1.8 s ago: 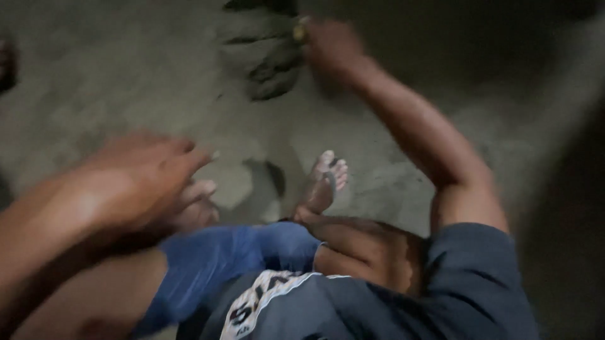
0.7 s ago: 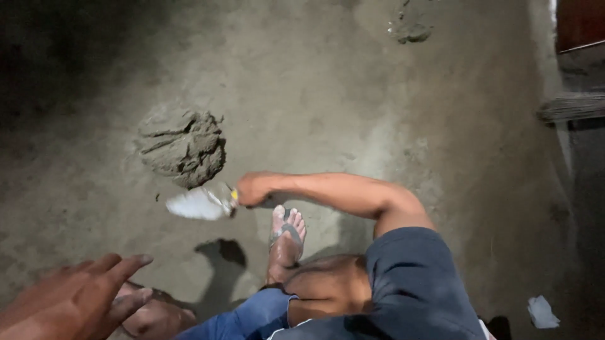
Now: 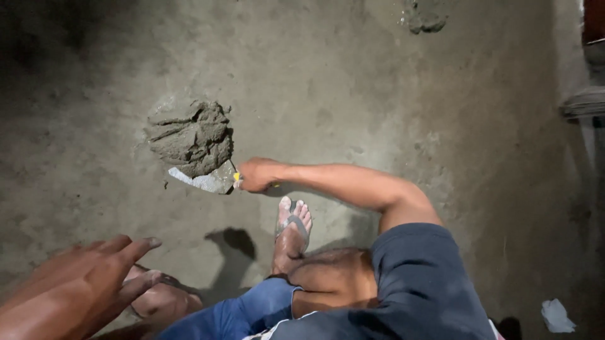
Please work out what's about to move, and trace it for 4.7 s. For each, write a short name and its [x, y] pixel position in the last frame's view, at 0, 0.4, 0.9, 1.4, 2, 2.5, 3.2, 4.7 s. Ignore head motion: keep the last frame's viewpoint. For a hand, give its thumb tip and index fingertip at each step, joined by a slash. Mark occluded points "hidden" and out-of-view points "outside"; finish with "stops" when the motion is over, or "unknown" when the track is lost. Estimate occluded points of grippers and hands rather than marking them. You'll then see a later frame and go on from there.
trowel with black and yellow handle: [217, 180] [223, 181] [205, 158] [187, 216] [199, 156] [213, 240] [202, 245] [242, 177]
lump of wet grey mortar: [191, 138] [183, 143] [158, 146] [149, 154] [152, 154] [143, 172] stops
left hand: [155, 279]/[158, 246] [162, 275]/[154, 250] [150, 286]/[138, 271] [157, 284]/[151, 259] [149, 290]/[137, 274] [162, 269]/[127, 294] [143, 300]/[130, 277] [134, 304]/[124, 286]
right hand: [240, 185]/[253, 189] [233, 181]/[251, 183] [219, 153]/[225, 164] [199, 216]/[211, 222] [205, 149]/[212, 164] [224, 231]/[232, 237] [204, 248]/[215, 249] [257, 162]/[269, 160]

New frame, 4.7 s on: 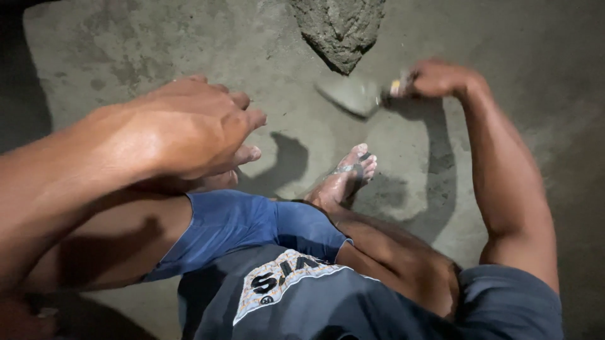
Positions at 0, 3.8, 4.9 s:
trowel with black and yellow handle: [371, 95] outside hidden
lump of wet grey mortar: [337, 26] [335, 19] [328, 17]
right hand: [400, 90]/[409, 96] outside [377, 15]/outside

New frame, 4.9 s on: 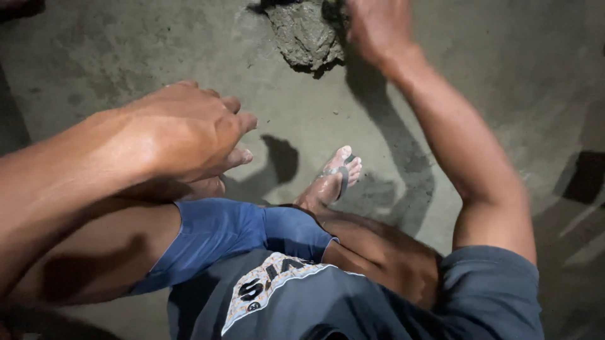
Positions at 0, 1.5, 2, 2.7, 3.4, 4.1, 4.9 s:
trowel with black and yellow handle: hidden [352, 72] [354, 86] [363, 76] [343, 130] [338, 96] [282, 136]
lump of wet grey mortar: [306, 32] [300, 28] [298, 30] [297, 32] [293, 46] [300, 51] [289, 54]
left hand: [247, 160]/[237, 136] [234, 159]/[223, 133] [231, 161]/[220, 135] [233, 158]/[223, 138] [236, 164]/[222, 142] [235, 163]/[224, 139] [237, 169]/[230, 140]
right hand: [354, 28]/[340, 10] [363, 113]/[366, 95] [365, 123]/[370, 107] [372, 120]/[376, 97] [365, 136]/[381, 141] [372, 91]/[361, 106] [305, 140]/[299, 142]

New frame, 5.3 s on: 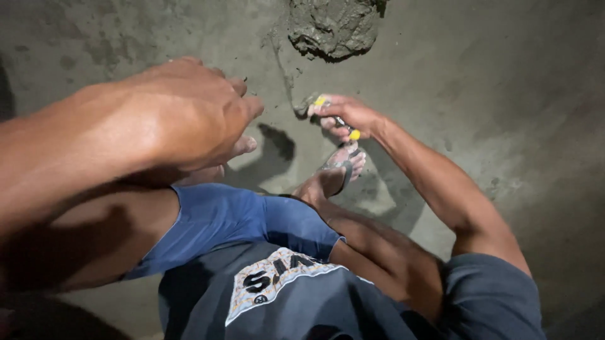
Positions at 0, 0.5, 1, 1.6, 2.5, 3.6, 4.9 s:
trowel with black and yellow handle: [298, 106] [265, 143] [298, 106] [320, 129] [295, 128] [329, 64] [333, 57]
left hand: [252, 149]/[243, 116] [252, 143]/[241, 116] [253, 148]/[238, 119] [252, 143]/[241, 115] [257, 147]/[243, 120] [252, 147]/[236, 122] [246, 151]/[235, 126]
right hand: [316, 115]/[311, 115] [275, 153]/[279, 156] [308, 118]/[304, 117] [336, 137]/[330, 133] [313, 143]/[315, 141] [348, 82]/[352, 84] [351, 76]/[343, 81]

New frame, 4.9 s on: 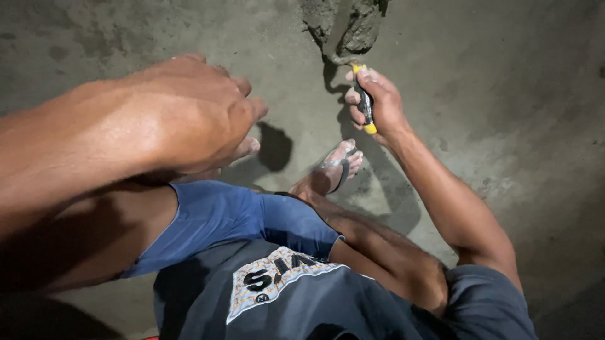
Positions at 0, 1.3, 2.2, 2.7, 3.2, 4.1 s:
trowel with black and yellow handle: [337, 57] [391, 58] [420, 16] [417, 8] outside [409, 16]
left hand: [254, 149]/[241, 124] [255, 140]/[233, 121] [257, 143]/[244, 115] [241, 162]/[226, 136] [265, 148]/[251, 120] [258, 151]/[242, 121]
right hand: [356, 76]/[347, 80] [405, 80]/[405, 80] [425, 55]/[435, 35] unknown

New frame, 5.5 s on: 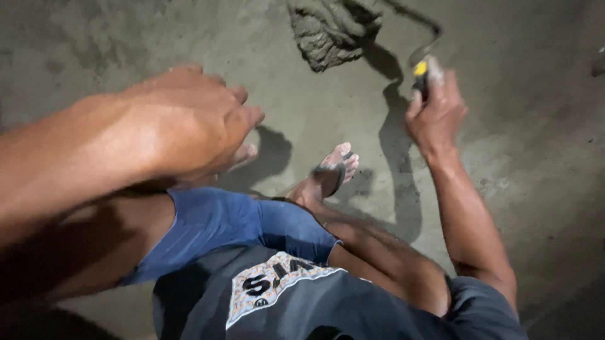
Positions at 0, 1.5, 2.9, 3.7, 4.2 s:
trowel with black and yellow handle: [430, 33] [404, 59] [345, 86] [350, 88] [321, 90]
right hand: [419, 94]/[432, 63] [389, 97]/[392, 89] [367, 105]/[374, 111] [405, 87]/[384, 101] [337, 98]/[339, 113]

